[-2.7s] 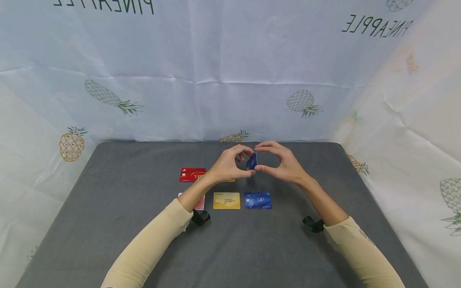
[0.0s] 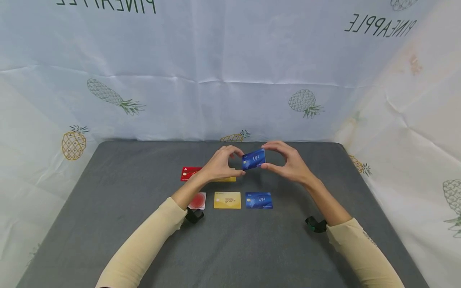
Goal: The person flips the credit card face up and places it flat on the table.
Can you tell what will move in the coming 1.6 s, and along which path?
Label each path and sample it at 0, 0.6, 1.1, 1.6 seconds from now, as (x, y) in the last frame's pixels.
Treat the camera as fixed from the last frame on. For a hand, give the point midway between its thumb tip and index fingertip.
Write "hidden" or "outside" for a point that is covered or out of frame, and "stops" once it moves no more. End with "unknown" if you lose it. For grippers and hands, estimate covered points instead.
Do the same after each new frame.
blue credit card: (254, 159) (255, 163) (255, 166) (254, 170)
right hand: (263, 158) (266, 164) (267, 169) (265, 173)

